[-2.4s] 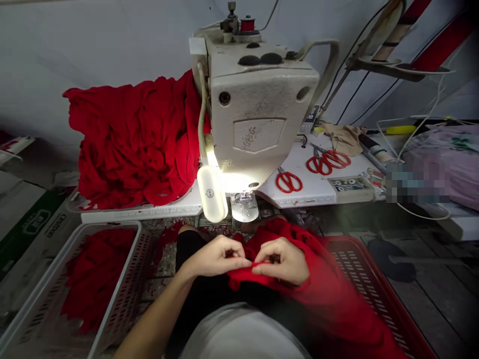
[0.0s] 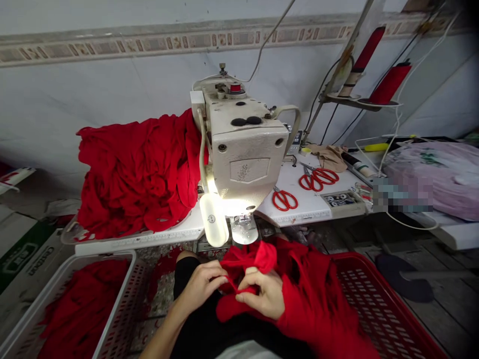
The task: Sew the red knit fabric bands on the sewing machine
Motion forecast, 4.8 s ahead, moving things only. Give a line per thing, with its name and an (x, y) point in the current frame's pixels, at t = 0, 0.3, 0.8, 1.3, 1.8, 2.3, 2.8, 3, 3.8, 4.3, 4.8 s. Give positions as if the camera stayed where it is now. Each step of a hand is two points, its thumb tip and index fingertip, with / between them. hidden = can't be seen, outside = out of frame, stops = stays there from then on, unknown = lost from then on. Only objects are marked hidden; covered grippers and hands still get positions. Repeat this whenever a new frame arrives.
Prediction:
red knit garment with bands: (254, 265) (262, 290) (261, 300) (251, 281) (251, 267) (256, 256) (248, 255) (242, 258) (260, 292) (254, 285) (250, 266)
left hand: (231, 278)/(233, 285) (228, 297)/(220, 305) (244, 279)/(237, 292) (235, 262)/(241, 259) (233, 238)/(232, 246) unknown
right hand: (236, 295)/(239, 295) (263, 264)/(269, 273) (234, 289)/(234, 282) (254, 259)/(256, 266) (256, 236)/(258, 245) (263, 218)/(263, 225) (268, 231)/(265, 230) (258, 250)/(257, 255) (251, 312)/(270, 315) (254, 261)/(256, 269) (255, 234)/(259, 242)

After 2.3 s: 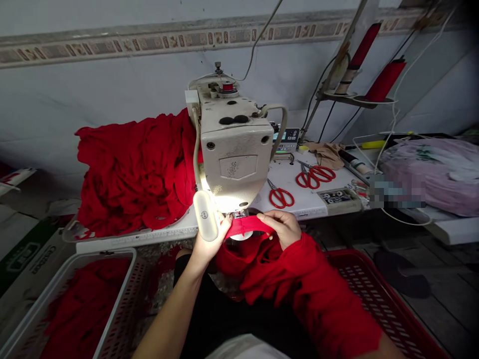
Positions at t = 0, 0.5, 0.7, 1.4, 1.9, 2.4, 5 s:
red knit garment with bands: (251, 251) (244, 251) (239, 254) (254, 286) (249, 279) (245, 261) (214, 298)
right hand: (259, 215)/(259, 222) (263, 228)/(261, 227) (254, 246)/(253, 251) (246, 305)/(264, 308) (249, 256)/(252, 264) (250, 230)/(255, 238) unknown

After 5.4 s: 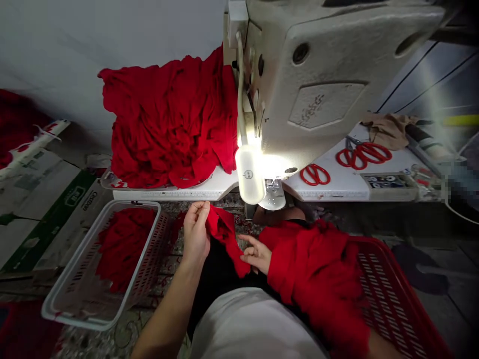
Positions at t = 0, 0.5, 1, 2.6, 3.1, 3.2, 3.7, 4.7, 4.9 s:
red knit garment with bands: (228, 239) (250, 253) (271, 258) (277, 229) (256, 224) (256, 224) (275, 262) (269, 244) (270, 238)
left hand: (210, 204)/(208, 209) (255, 225)/(255, 222) (267, 244)/(267, 247) (253, 193)/(251, 195) (231, 200)/(230, 204) (239, 205)/(237, 211) (280, 265)/(274, 252) (259, 221)/(266, 221) (258, 211)/(263, 215)
right hand: (240, 255)/(238, 236) (254, 253)/(249, 248) (273, 242)/(272, 248) (290, 197)/(290, 208) (263, 221)/(261, 225) (258, 225)/(256, 217) (264, 273)/(282, 275) (277, 224)/(275, 230) (278, 213)/(277, 219)

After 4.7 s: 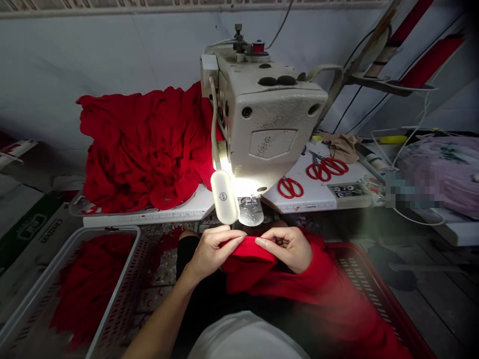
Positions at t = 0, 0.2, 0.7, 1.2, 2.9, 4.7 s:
red knit garment with bands: (251, 261) (251, 255) (257, 241) (256, 242) (251, 254) (255, 235)
left hand: (240, 239)/(247, 238) (239, 228)/(244, 232) unknown
right hand: (257, 239)/(256, 246) (257, 228)/(257, 235) (263, 206)/(267, 216) (270, 214)/(271, 221) (252, 250)/(250, 236) (268, 211)/(270, 226)

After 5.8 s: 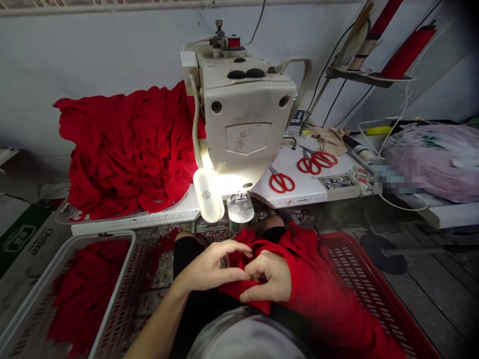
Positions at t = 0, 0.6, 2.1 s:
red knit garment with bands: (245, 281) (245, 258) (240, 235)
left hand: (247, 274)/(250, 259) (230, 239)/(235, 236) (216, 219)/(210, 225)
right hand: (241, 300)/(263, 294) (250, 238)/(248, 244) (265, 221)/(264, 223)

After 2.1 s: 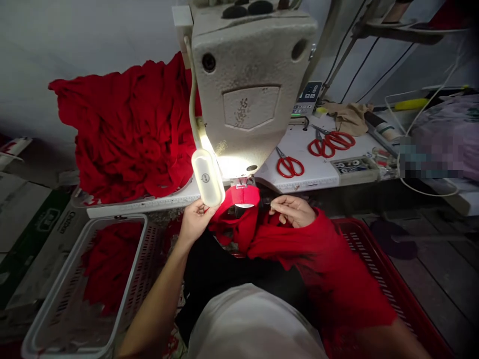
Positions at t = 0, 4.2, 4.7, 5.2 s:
red knit fabric piece: hidden (113, 132) (123, 133) (131, 186)
left hand: (220, 204)/(213, 209) (143, 150)/(148, 143) (122, 119)/(114, 121) (142, 198)/(149, 182)

